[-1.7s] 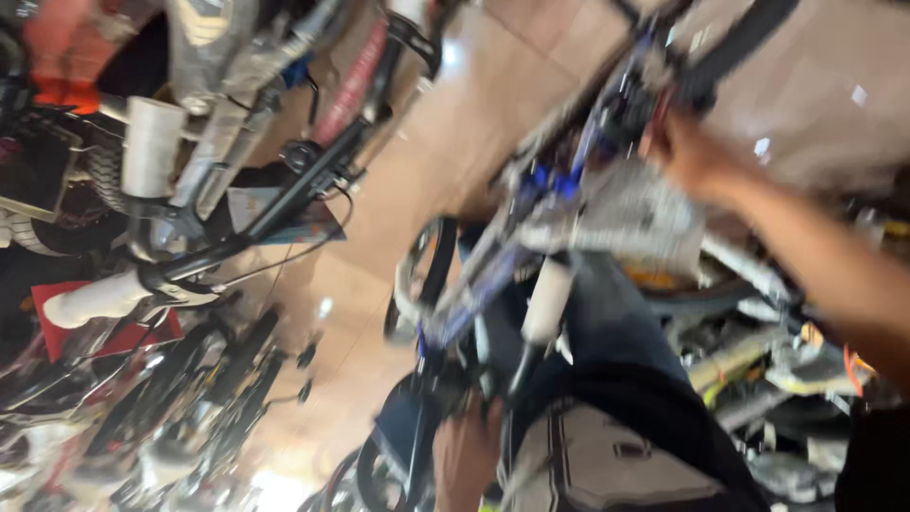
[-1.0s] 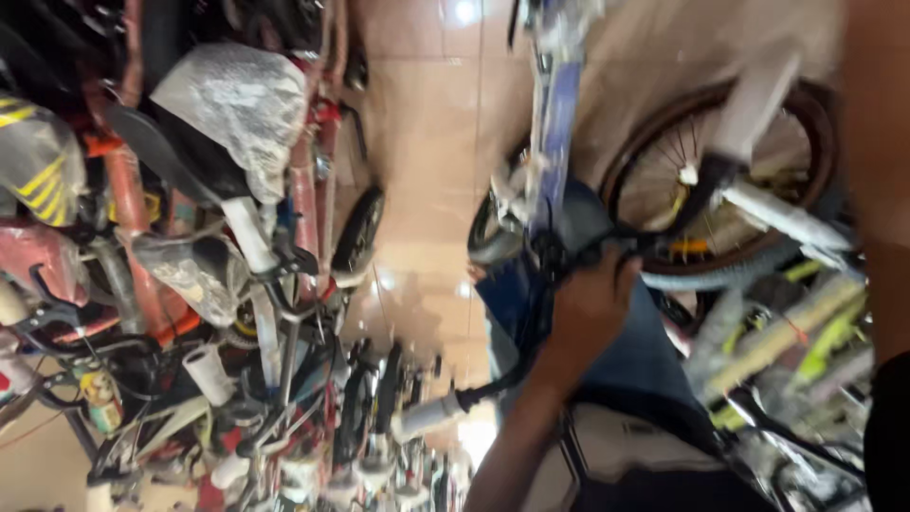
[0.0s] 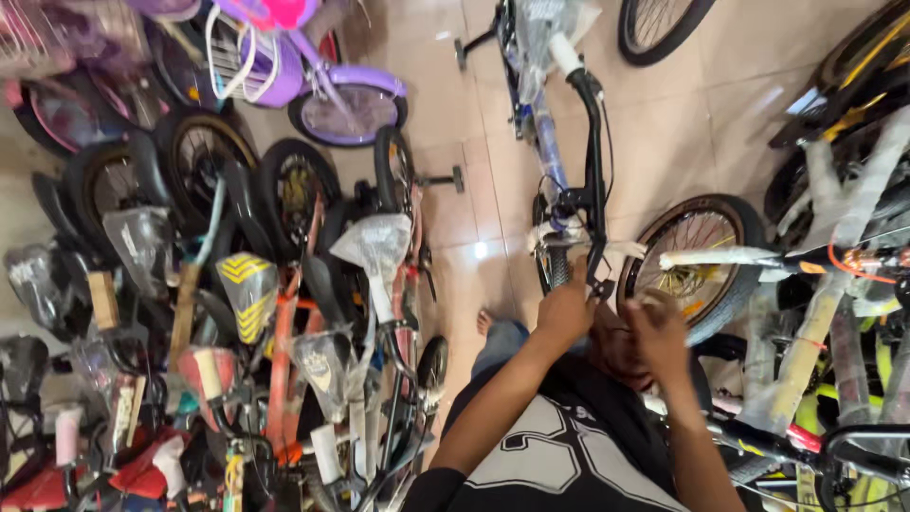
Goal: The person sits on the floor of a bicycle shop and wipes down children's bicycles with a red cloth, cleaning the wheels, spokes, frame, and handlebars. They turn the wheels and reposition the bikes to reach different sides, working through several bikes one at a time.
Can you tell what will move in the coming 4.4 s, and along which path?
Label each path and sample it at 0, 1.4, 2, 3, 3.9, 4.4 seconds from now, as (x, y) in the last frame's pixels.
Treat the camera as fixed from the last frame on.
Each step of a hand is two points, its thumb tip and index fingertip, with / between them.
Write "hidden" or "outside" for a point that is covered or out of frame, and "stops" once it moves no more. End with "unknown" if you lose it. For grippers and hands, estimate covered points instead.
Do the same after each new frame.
blue children's bicycle: (549, 149) outside outside outside outside outside
red cloth: (626, 348) outside outside outside outside outside
left hand: (595, 306)/(575, 258) outside outside outside outside outside
right hand: (632, 305)/(646, 290) outside outside outside outside outside

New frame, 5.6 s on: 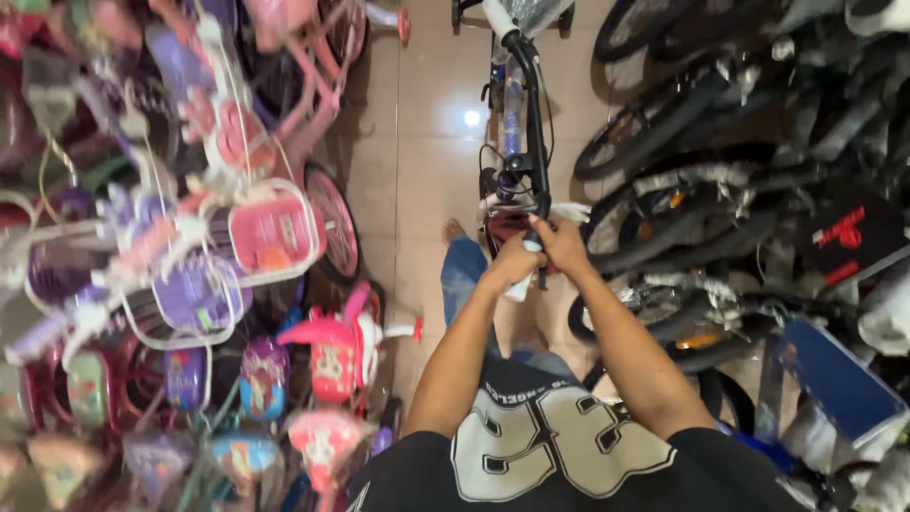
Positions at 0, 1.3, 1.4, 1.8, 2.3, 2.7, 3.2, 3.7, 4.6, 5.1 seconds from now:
blue children's bicycle: (512, 111) outside outside outside outside outside outside outside hidden hidden
red cloth: (506, 230) outside outside outside outside outside outside outside hidden hidden
left hand: (552, 257)/(553, 241) outside outside outside outside outside outside outside outside (620, 102)/(622, 128)
right hand: (519, 204)/(529, 216) outside outside outside outside outside outside outside outside outside

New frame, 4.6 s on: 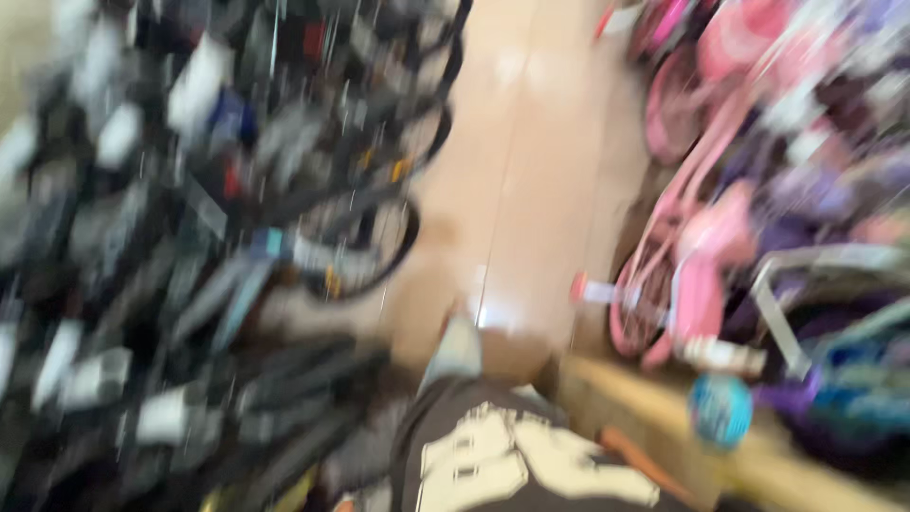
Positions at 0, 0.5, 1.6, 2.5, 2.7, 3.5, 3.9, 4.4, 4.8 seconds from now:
left hand: (359, 435)/(345, 430) (475, 2)/outside outside outside outside outside outside outside outside
right hand: (562, 415)/(575, 423) (605, 253)/(611, 270) outside outside outside outside outside outside outside

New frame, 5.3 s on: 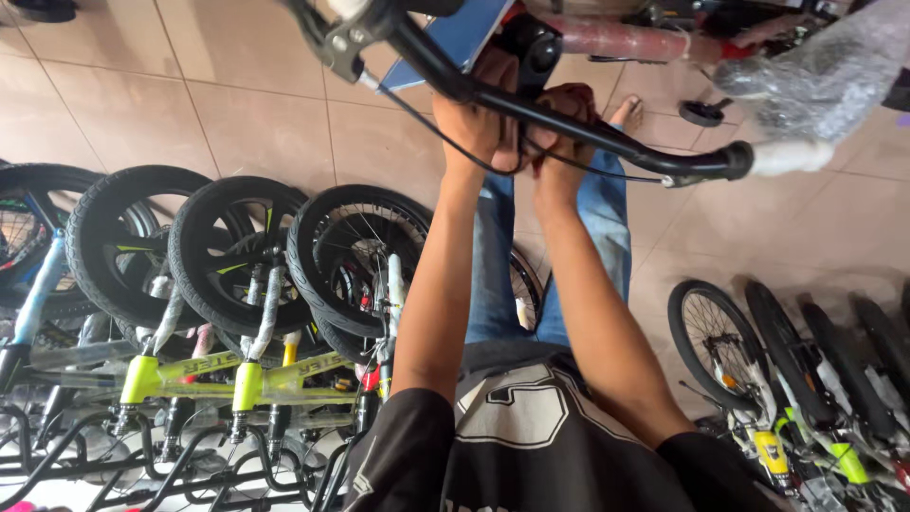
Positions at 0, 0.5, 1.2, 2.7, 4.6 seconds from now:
red cloth: (533, 121) (682, 248) (757, 190) (797, 169) (745, 87)
red and white children's bicycle: (633, 40) (633, 40) (646, 92) (575, 207) (600, 206)
left hand: (496, 65)/(507, 44) (402, 221)/(398, 196) (555, 216)/(507, 198) (582, 216)/(572, 187) (607, 222)/(584, 195)
right hand: (559, 106)/(560, 108) (719, 263)/(733, 238) (749, 193)/(777, 196) (860, 122)/(846, 113) (685, 64)/(692, 50)

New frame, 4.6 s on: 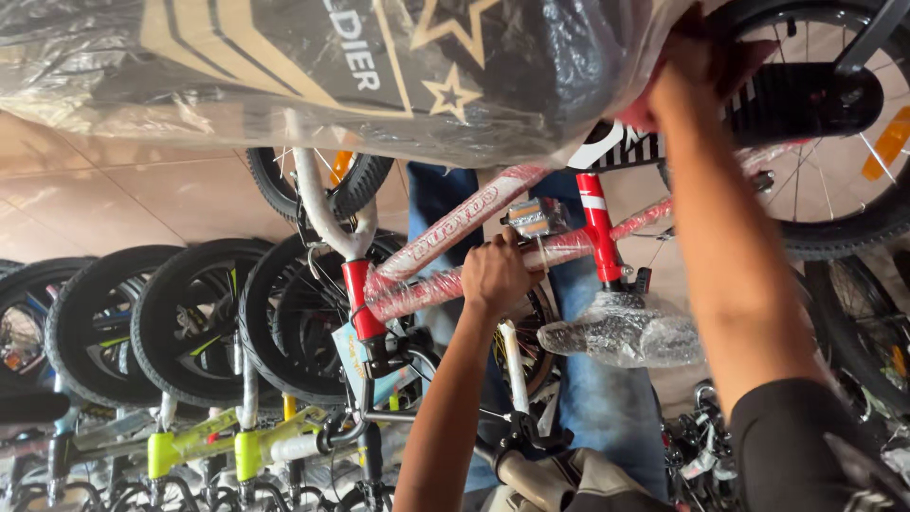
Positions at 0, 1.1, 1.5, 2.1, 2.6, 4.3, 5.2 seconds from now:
red cloth: (697, 71) (854, 114) (744, 242) (801, 152) (782, 155) (778, 177) (787, 135)
red and white children's bicycle: (533, 249) (510, 232) (498, 216) (644, 197) (652, 172) (523, 242) (503, 252)
left hand: (540, 272)/(509, 241) (503, 270)/(479, 243) (481, 260)/(458, 216) (720, 210)/(737, 150) (683, 199)/(720, 150) (611, 239)/(639, 201) (610, 262)/(624, 226)
right hand: (602, 53)/(614, 27) outside (735, 299)/(737, 291) (813, 204)/(779, 163) (754, 161)/(719, 142) (677, 212)/(661, 189) (728, 195)/(742, 190)

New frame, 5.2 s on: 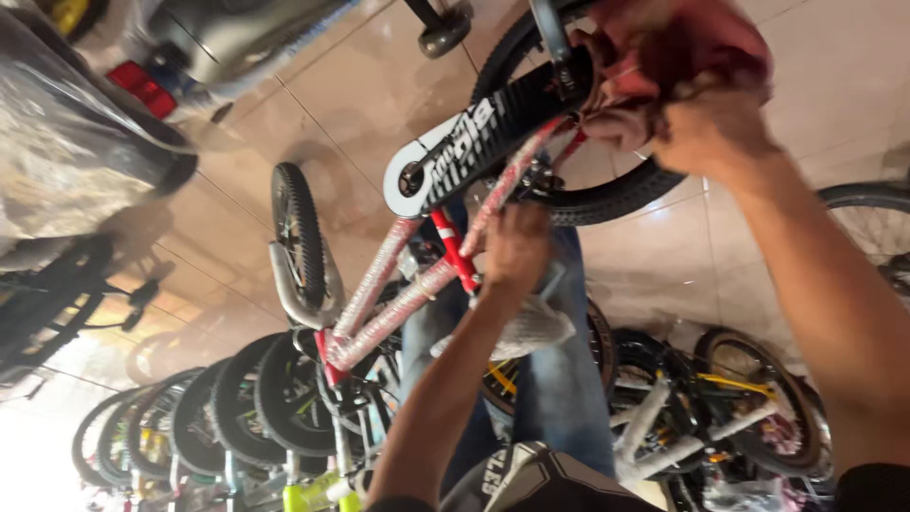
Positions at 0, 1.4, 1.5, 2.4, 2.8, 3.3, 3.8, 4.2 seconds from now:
red cloth: (675, 64) (666, 75) (677, 78) (694, 62) (677, 94) (665, 82) (333, 213) (356, 284)
red and white children's bicycle: (448, 263) (447, 273) (445, 268) (444, 271) (442, 262) (460, 245) (373, 306) (362, 323)
left hand: (560, 245)/(557, 207) (554, 235)/(559, 206) (607, 239)/(606, 196) (592, 230)/(582, 211) (497, 260)/(490, 236) (349, 405)/(330, 395) (373, 405)/(374, 419) (379, 395)/(392, 407)
right hand: (647, 142)/(665, 132) (659, 138)/(675, 117) (642, 175)/(655, 150) (696, 64)/(721, 53) (645, 147)/(638, 138) (638, 118)/(657, 121) (369, 240)/(367, 226) (402, 320)/(395, 307)

